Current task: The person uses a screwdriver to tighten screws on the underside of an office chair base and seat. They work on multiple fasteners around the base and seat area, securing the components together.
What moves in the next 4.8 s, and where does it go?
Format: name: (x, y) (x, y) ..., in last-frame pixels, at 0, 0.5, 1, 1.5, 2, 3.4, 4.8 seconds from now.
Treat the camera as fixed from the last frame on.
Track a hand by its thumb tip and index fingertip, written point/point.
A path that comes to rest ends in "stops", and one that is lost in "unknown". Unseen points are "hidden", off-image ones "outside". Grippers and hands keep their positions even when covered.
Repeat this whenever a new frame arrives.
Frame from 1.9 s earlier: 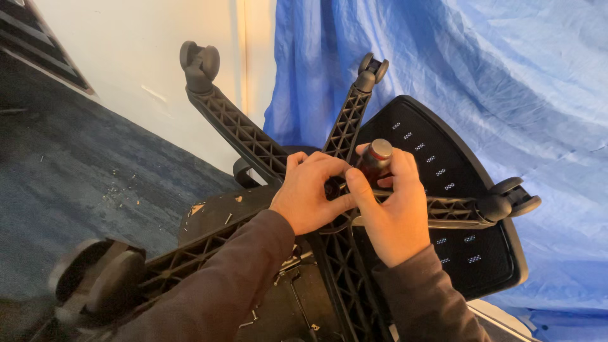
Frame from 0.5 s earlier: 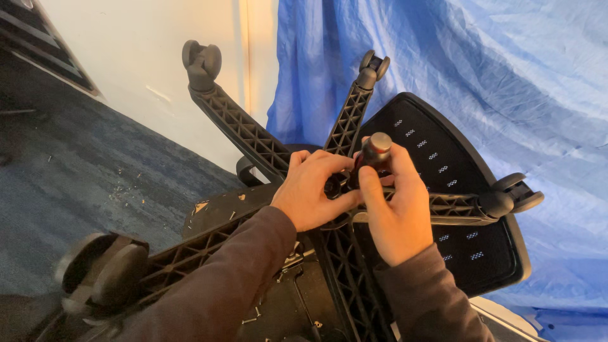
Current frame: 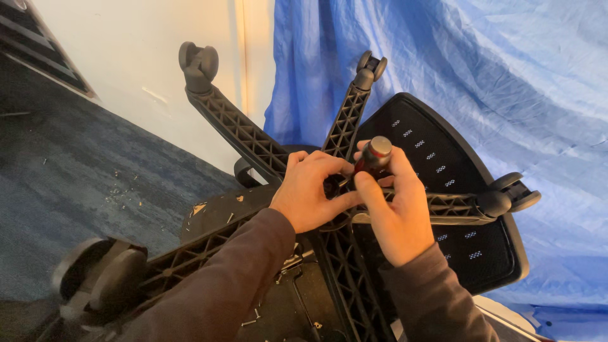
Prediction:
right hand: (357, 177)/(359, 148) (354, 179)/(356, 157) (360, 170)/(364, 141) (362, 174)/(363, 147) (345, 181)/(351, 158) (370, 168)/(366, 140) (363, 170)/(368, 144)

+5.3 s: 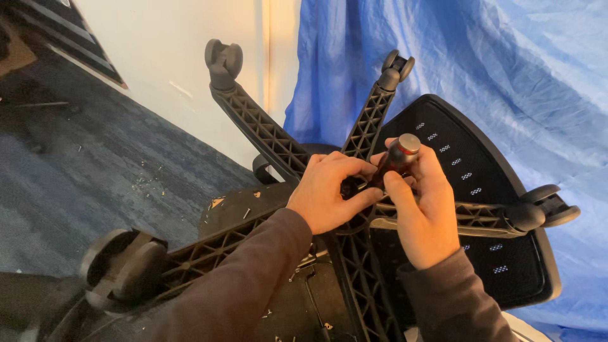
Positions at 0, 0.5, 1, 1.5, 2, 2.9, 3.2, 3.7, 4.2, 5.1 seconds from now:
red and black screwdriver: (391, 165) (388, 169) (377, 170) (385, 169) (389, 176) (383, 170) (377, 180) (385, 169) (388, 168) (384, 171)
left hand: (381, 196)/(376, 176) (377, 206)/(363, 182) (376, 202)/(368, 174) (381, 204)/(373, 174) (375, 211)/(362, 185) (378, 206)/(369, 177) (374, 209)/(371, 178) (380, 207)/(373, 178) (379, 203)/(372, 176) (375, 203)/(363, 181)
right hand: (391, 174)/(389, 145) (374, 182)/(376, 156) (365, 184)/(367, 157) (384, 179)/(384, 148) (371, 194)/(374, 170) (376, 184)/(376, 156) (363, 194)/(368, 168) (377, 183)/(384, 151) (391, 176)/(388, 148) (371, 188)/(376, 157)

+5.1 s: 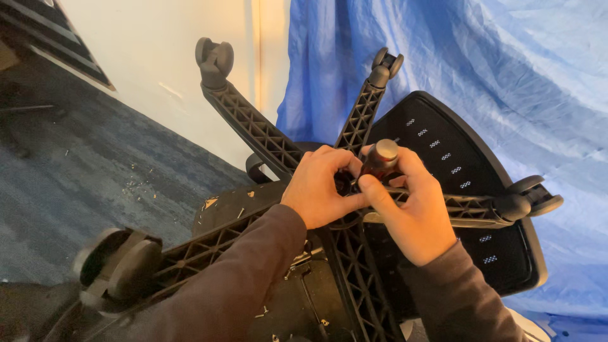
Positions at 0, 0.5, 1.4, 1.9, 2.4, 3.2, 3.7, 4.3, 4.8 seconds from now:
red and black screwdriver: (376, 165) (379, 168) (382, 153) (379, 157) (378, 154) (381, 163) stops
left hand: (369, 198)/(357, 176) (367, 202)/(361, 171) (374, 189)/(367, 165) (372, 197)/(355, 176) (373, 189)/(365, 164) (375, 199)/(358, 178) (366, 198)/(349, 178) (376, 190)/(369, 165) (369, 195)/(356, 172)
right hand: (364, 183)/(368, 152) (360, 182)/(365, 159) (383, 160)/(381, 133) (368, 168)/(372, 145) (376, 164)/(382, 132) (376, 174)/(377, 141) (366, 177)/(370, 151) (380, 165)/(382, 135) (367, 170)/(370, 142)

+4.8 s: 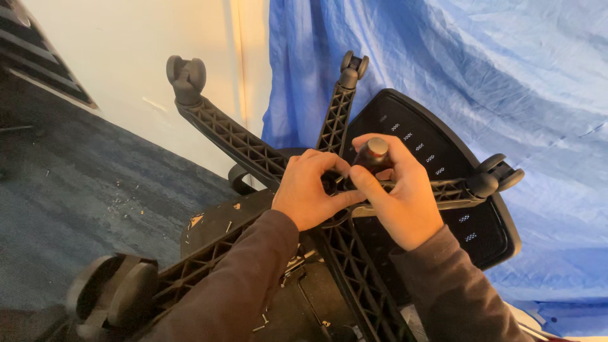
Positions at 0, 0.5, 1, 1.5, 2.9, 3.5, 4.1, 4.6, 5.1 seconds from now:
red and black screwdriver: (368, 161) (360, 162) (367, 158) (356, 164) (376, 160) (464, 167) (279, 283) (202, 332) outside
black five-legged chair base with casters: (332, 188) (333, 187) (334, 187) (331, 187) (332, 190) (326, 188) (308, 178) (302, 182) (302, 182)
left hand: (359, 197)/(345, 175) (359, 196)/(344, 169) (366, 190)/(356, 169) (351, 194)/(338, 174) (363, 195)/(353, 177) (241, 184)/(216, 169) (185, 283)/(225, 279) (71, 197)/(95, 175) (23, 242)/(64, 208)
right hand: (356, 172)/(357, 146) (353, 173)/(360, 139) (368, 165)/(366, 134) (343, 183)/(349, 150) (358, 170)/(359, 148) (461, 134)/(454, 125) outside/(250, 311) outside/(205, 336) (233, 334)/(241, 323)

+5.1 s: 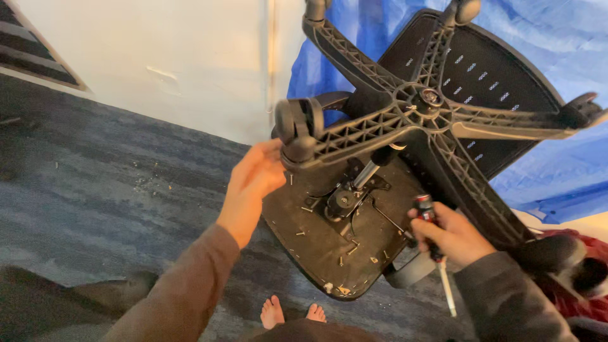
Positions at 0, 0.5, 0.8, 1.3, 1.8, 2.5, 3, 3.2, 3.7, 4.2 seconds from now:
red and black screwdriver: (434, 245) (370, 250) (303, 239) (249, 219) (244, 201) (256, 208) (262, 210) (262, 211) stops
small metal screw: (292, 179) (292, 179) (292, 179) (292, 179) (292, 179) (239, 188) (235, 201) hidden hidden hidden
left hand: (277, 168)/(285, 139) (295, 233)/(308, 217) (241, 232)/(249, 224) (260, 215)/(260, 214) (251, 204)/(247, 198) (266, 212)/(261, 213) (270, 219)/(264, 217) (270, 220)/(263, 216) stops
right hand: (416, 222)/(412, 216) (347, 230)/(346, 223) (285, 229)/(289, 226) (267, 208)/(264, 207) (294, 194)/(296, 178) (275, 200)/(274, 195) (275, 218)/(275, 213) (270, 221)/(274, 218) (263, 217)/(275, 220) (276, 226)/(277, 221)

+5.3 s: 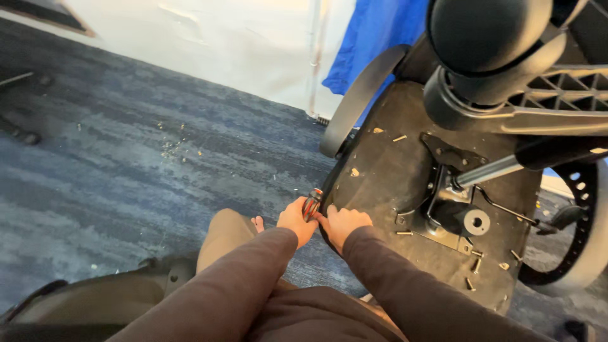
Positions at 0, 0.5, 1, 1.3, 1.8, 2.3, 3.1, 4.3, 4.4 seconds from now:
red and black screwdriver: (311, 206) (299, 206) (300, 208) (302, 208) (310, 200) (363, 228) (354, 228) stops
left hand: (315, 221)/(311, 209) (307, 217)/(303, 207) (306, 219)/(305, 209) (309, 218)/(306, 212) (318, 211)/(304, 204) (320, 231)/(312, 200) (314, 238)/(322, 217) (311, 234)/(322, 216) (310, 234)/(321, 217)
right hand: (322, 222)/(333, 219) (327, 226)/(340, 222) (330, 218)/(333, 208) (329, 219)/(336, 211) (351, 194)/(346, 215) (364, 239)/(366, 221) (353, 232)/(356, 225) stops

